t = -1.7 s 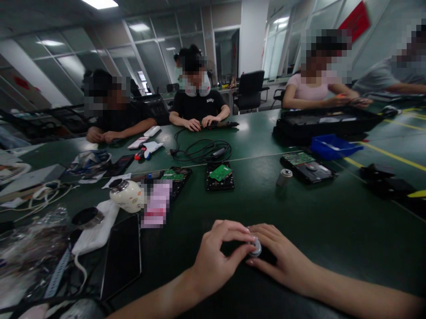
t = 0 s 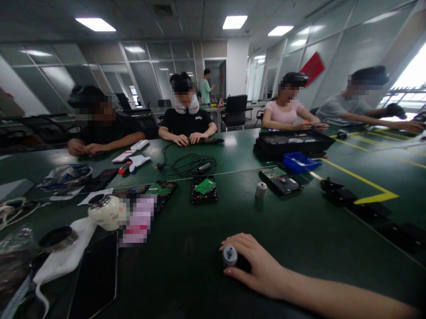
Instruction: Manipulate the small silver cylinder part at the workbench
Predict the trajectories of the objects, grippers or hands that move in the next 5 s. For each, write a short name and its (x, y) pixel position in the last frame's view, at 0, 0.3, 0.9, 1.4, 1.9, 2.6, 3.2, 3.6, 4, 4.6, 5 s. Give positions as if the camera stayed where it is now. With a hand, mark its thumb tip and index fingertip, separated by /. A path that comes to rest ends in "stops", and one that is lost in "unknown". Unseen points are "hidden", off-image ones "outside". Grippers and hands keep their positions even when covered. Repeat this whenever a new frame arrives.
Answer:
right hand: (227, 277)/(221, 252) (232, 277)/(223, 246) (243, 221)/(239, 220) (246, 222)/(242, 219) (230, 253)/(224, 251) (229, 259)/(222, 252) (246, 219)/(242, 214) (244, 220)/(241, 216) (228, 255)/(224, 253) (235, 263)/(228, 252) (227, 257)/(224, 255)

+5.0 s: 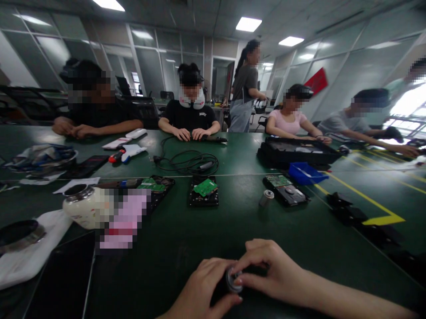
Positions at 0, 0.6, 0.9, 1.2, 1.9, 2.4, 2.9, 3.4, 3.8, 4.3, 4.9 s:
left hand: (238, 302)/(241, 275) (237, 300)/(241, 265) (237, 301)/(240, 270) (238, 301)/(241, 269) (239, 302)/(242, 273) (236, 302)/(241, 264) (238, 300)/(241, 269) (240, 304)/(242, 271) (238, 302)/(243, 273) (237, 302)/(240, 272) (233, 300)/(240, 266)
right hand: (237, 284)/(231, 279) (253, 233)/(249, 230) (242, 282)/(237, 280) (234, 285)/(232, 283) (234, 283)/(231, 281) (250, 227)/(247, 226) (240, 289)/(237, 289) (237, 278)/(234, 279) (241, 308)/(231, 265) (236, 286)/(230, 279) (248, 222)/(245, 216)

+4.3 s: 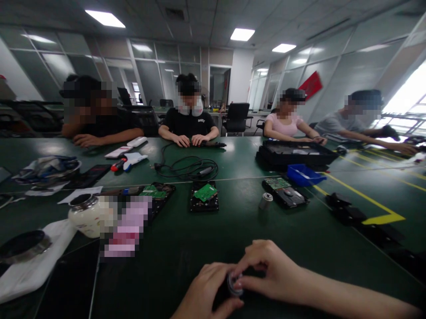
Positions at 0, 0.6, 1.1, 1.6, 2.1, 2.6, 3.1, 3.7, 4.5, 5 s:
left hand: (239, 306)/(241, 276) (234, 304)/(241, 269) (238, 304)/(240, 275) (239, 307)/(242, 272) (238, 303)/(242, 270) (238, 303)/(242, 269) (241, 305)/(245, 278) (234, 301)/(243, 265) (208, 251)/(211, 240) (229, 260)/(232, 258)
right hand: (236, 288)/(231, 282) (248, 226)/(245, 219) (239, 283)/(234, 279) (242, 281)/(243, 269) (247, 229)/(244, 225) (248, 233)/(245, 229) (237, 282)/(232, 279) (237, 306)/(231, 275) (237, 306)/(232, 278) (237, 308)/(234, 279)

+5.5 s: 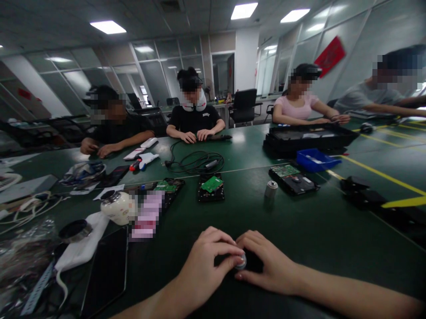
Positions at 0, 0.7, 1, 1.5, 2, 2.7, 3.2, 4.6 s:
small silver cylindrical motor: (240, 261) (238, 259) (238, 259) (239, 259) (239, 261) outside outside outside
left hand: (242, 260)/(247, 257) (239, 261)/(246, 237) (240, 259)/(244, 238) (239, 259)/(240, 241) (239, 261)/(241, 246) outside (192, 297)/(183, 285) outside
right hand: (237, 279)/(236, 258) (238, 277)/(231, 250) (237, 277)/(232, 252) (237, 276)/(233, 255) (233, 280)/(234, 260) outside outside outside

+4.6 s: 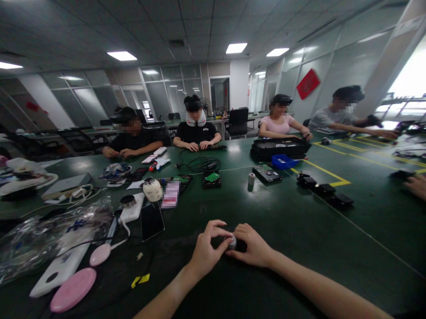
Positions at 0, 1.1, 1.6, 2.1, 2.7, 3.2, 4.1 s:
small silver cylindrical motor: (231, 242) (232, 244) (230, 243) (231, 243) (232, 251) (231, 251) (232, 255)
left hand: (230, 239)/(230, 234) (229, 241)/(229, 236) (206, 224)/(203, 219) (210, 224)/(207, 219) (232, 247)/(228, 236) (231, 252)/(234, 237) (233, 252)/(231, 247)
right hand: (229, 255)/(231, 246) (229, 256)/(229, 246) (228, 256)/(228, 244) (229, 258)/(229, 246) (230, 266)/(232, 254) (230, 265)/(229, 250) (229, 269)/(230, 256)

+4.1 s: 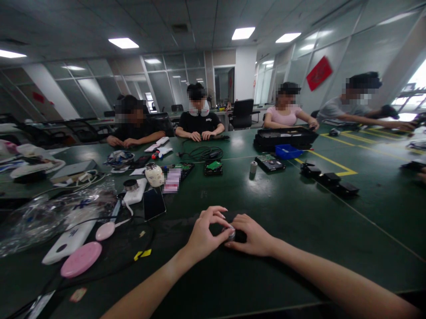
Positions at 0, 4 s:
left hand: (231, 230)/(230, 225) (230, 235)/(234, 217)
right hand: (227, 247)/(228, 236) (274, 310)/(263, 307)

